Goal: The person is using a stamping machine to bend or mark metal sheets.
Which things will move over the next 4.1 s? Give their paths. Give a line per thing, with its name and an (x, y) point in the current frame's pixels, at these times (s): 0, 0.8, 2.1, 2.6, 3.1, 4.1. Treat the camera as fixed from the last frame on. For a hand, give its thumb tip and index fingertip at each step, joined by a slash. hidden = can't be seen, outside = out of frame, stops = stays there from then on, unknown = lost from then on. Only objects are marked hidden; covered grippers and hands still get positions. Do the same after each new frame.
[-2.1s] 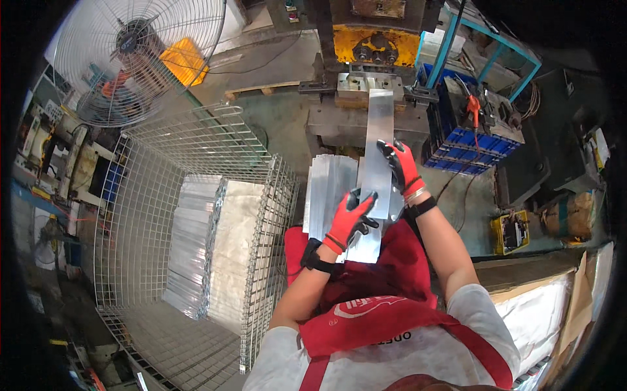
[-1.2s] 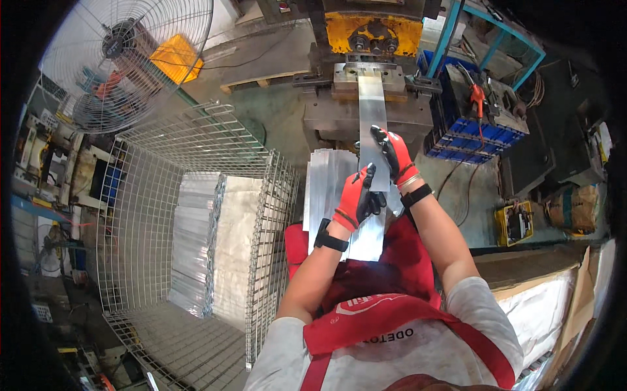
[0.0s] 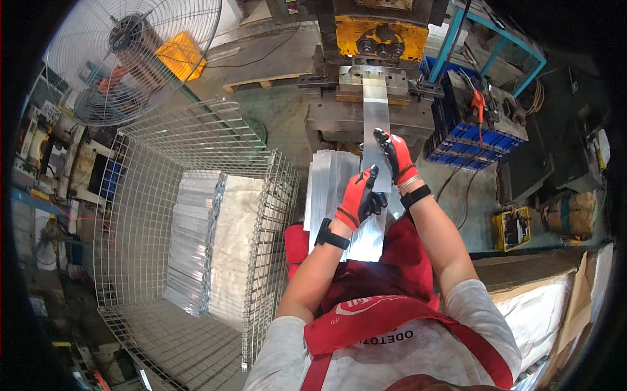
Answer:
single flat metal strip: (376, 134) (376, 195) (376, 135) (376, 133) (376, 135) hidden
left hand: (373, 167)/(379, 179) (338, 210)/(333, 195) (374, 171)/(384, 178) (374, 171)/(385, 179) (374, 171)/(385, 179) (353, 245)/(326, 230)
right hand: (380, 136)/(372, 136) (398, 194)/(395, 185) (381, 134)/(373, 136) (379, 134)/(374, 140) (380, 133)/(374, 132) (391, 207)/(380, 205)

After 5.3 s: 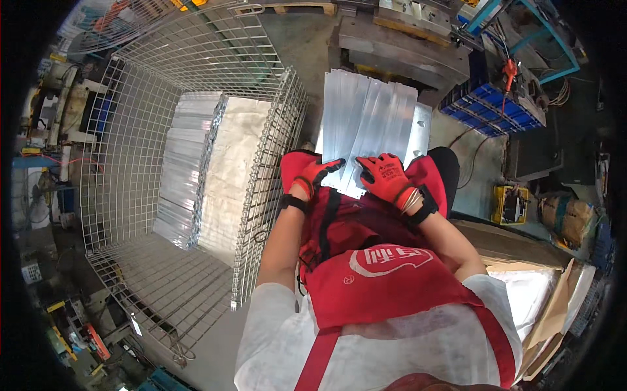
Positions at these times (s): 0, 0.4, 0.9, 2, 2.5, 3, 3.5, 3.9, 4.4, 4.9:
bundle of metal strips: (346, 127) (345, 135) (335, 163) (336, 171) (341, 169) (388, 143) (399, 119) (368, 93) (356, 114) (353, 100)
left hand: (338, 165)/(342, 162) (321, 177)/(327, 164) (317, 209)/(318, 194) (313, 216)/(320, 201) (324, 197)/(326, 180) (371, 175)/(364, 148) (377, 163)/(370, 125) (349, 137)/(341, 117) (344, 142)/(334, 111) (348, 132)/(344, 109)
right hand: (363, 179)/(361, 160) (349, 179)/(348, 154) (341, 192)/(357, 154) (361, 181)/(349, 177) (357, 188)/(352, 174) (414, 169)/(395, 158) (423, 145)/(398, 147) (376, 128)/(377, 117) (362, 136)/(362, 135) (360, 130)/(363, 125)

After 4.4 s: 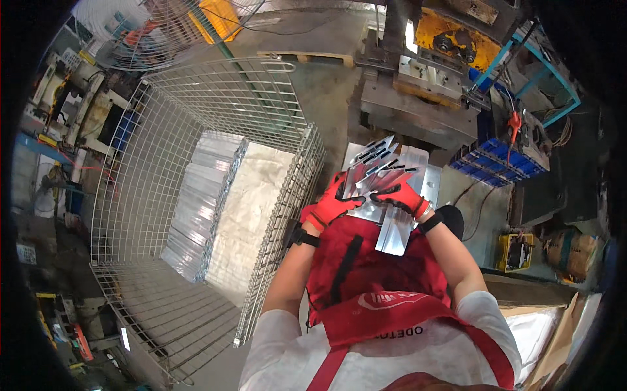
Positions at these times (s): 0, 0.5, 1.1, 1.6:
bundle of metal strips: (372, 176) (371, 164) (376, 228) (381, 229)
left hand: (359, 202)/(352, 173) (365, 194)/(362, 172) (362, 251)/(372, 244) (370, 252)/(379, 246)
right hand: (377, 198)/(377, 196) (375, 192)/(378, 187) (401, 249)/(387, 241) (408, 238)/(396, 238)

